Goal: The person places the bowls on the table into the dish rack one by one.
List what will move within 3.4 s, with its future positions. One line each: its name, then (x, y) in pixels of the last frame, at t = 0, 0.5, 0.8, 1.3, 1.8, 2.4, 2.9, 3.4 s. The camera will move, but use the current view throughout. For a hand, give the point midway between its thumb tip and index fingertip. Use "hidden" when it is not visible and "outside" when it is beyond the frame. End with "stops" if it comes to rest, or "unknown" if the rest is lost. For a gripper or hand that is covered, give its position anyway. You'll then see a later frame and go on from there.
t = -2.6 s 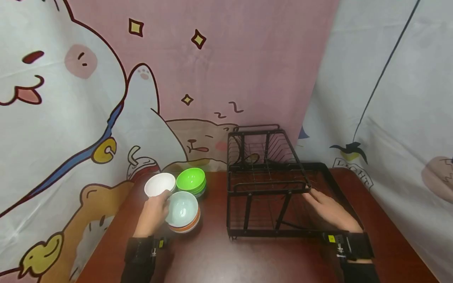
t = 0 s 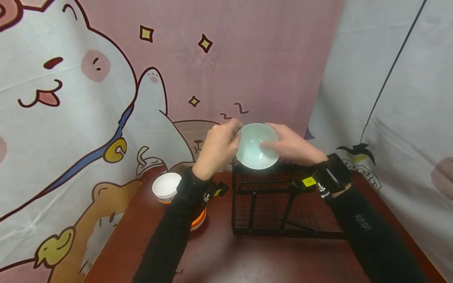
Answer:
pale blue bowl: (257, 146) (258, 148) (257, 148) (261, 149) (276, 144) (314, 145) (325, 148) (322, 164)
left hand: (240, 130) (242, 133) (241, 134) (245, 135) (222, 149) (156, 211) (169, 222) (171, 226)
right hand: (257, 138) (259, 136) (259, 137) (260, 137) (278, 133) (317, 135) (329, 140) (329, 156)

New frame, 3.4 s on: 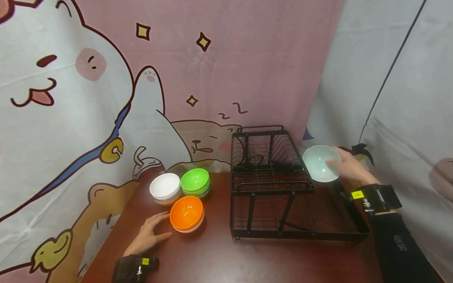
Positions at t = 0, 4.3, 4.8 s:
left hand: (169, 227) (169, 213) (167, 211)

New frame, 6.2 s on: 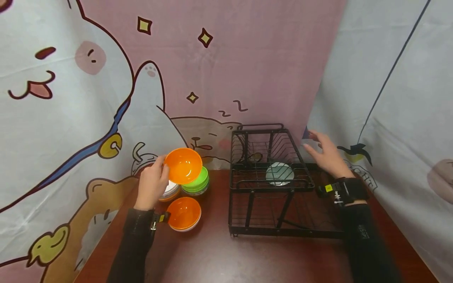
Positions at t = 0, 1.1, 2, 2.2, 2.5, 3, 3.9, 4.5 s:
orange bowl: (183, 166) (249, 145) (254, 147) (254, 147) (256, 147) (267, 142) (306, 135) (316, 140)
left hand: (164, 162) (230, 133) (236, 136) (236, 136) (240, 138) (225, 146) (166, 202) (166, 222)
right hand: (307, 138) (255, 121) (256, 133) (255, 134) (256, 133) (272, 128) (312, 123) (322, 130)

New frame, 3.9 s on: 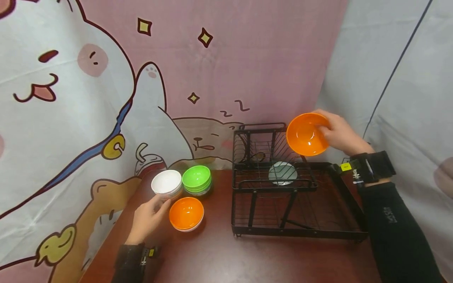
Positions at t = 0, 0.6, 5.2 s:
orange bowl: (308, 134) (318, 139) hidden
left hand: (168, 203) (169, 222) (172, 212)
right hand: (315, 122) (325, 129) unknown

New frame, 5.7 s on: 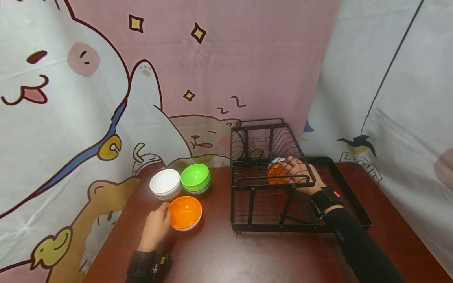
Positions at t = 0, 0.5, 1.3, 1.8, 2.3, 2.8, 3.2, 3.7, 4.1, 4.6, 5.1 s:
orange bowl: (185, 212) (180, 188) (190, 155) (228, 139) (253, 144) (256, 143) (259, 142) (281, 125) (296, 119) (318, 125) (318, 145)
left hand: (168, 211) (162, 185) (172, 150) (206, 129) (231, 131) (236, 133) (242, 136) (217, 145) (200, 172) (174, 202) (167, 212)

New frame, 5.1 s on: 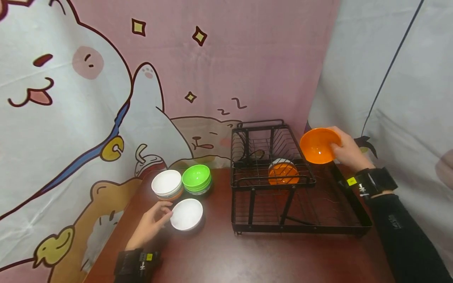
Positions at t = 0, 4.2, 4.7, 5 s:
orange bowl: (320, 145) hidden hidden (284, 182)
white bowl: (186, 215) (186, 214) (190, 216) (181, 199)
left hand: (169, 212) (177, 218) (177, 216) (170, 196)

